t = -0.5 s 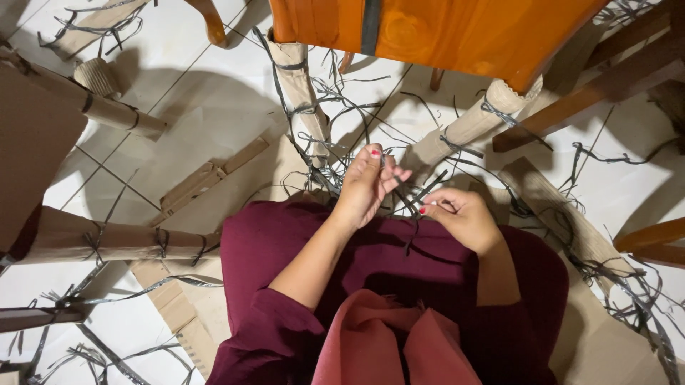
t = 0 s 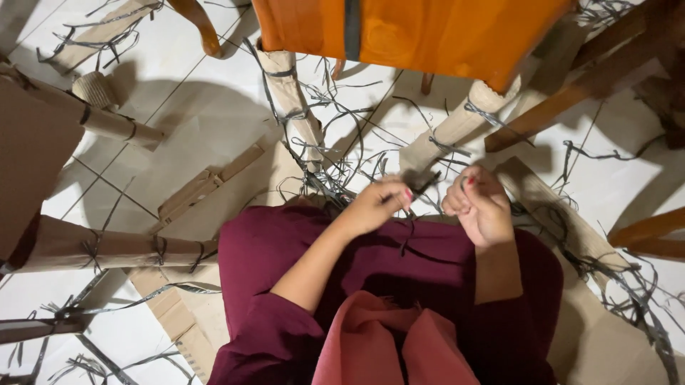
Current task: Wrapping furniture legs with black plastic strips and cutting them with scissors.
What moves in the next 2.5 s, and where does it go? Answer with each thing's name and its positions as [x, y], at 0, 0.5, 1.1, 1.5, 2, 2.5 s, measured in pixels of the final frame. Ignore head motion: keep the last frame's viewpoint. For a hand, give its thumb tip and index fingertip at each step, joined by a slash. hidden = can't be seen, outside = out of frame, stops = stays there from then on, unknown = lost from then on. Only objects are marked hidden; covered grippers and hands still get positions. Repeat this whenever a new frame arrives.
black plastic strip: [412, 203] [385, 203] [414, 240] [421, 256] [423, 231] [428, 228]
left hand: [410, 199]/[405, 209] [366, 158]/[376, 166] [423, 191]/[429, 208] [419, 224]/[415, 235] [407, 217]/[391, 199] [400, 180]/[389, 162]
right hand: [470, 178]/[468, 185] [426, 215]/[433, 221] [432, 206]/[421, 204] [449, 239]/[450, 252] [489, 182]/[485, 181] [498, 153]/[496, 150]

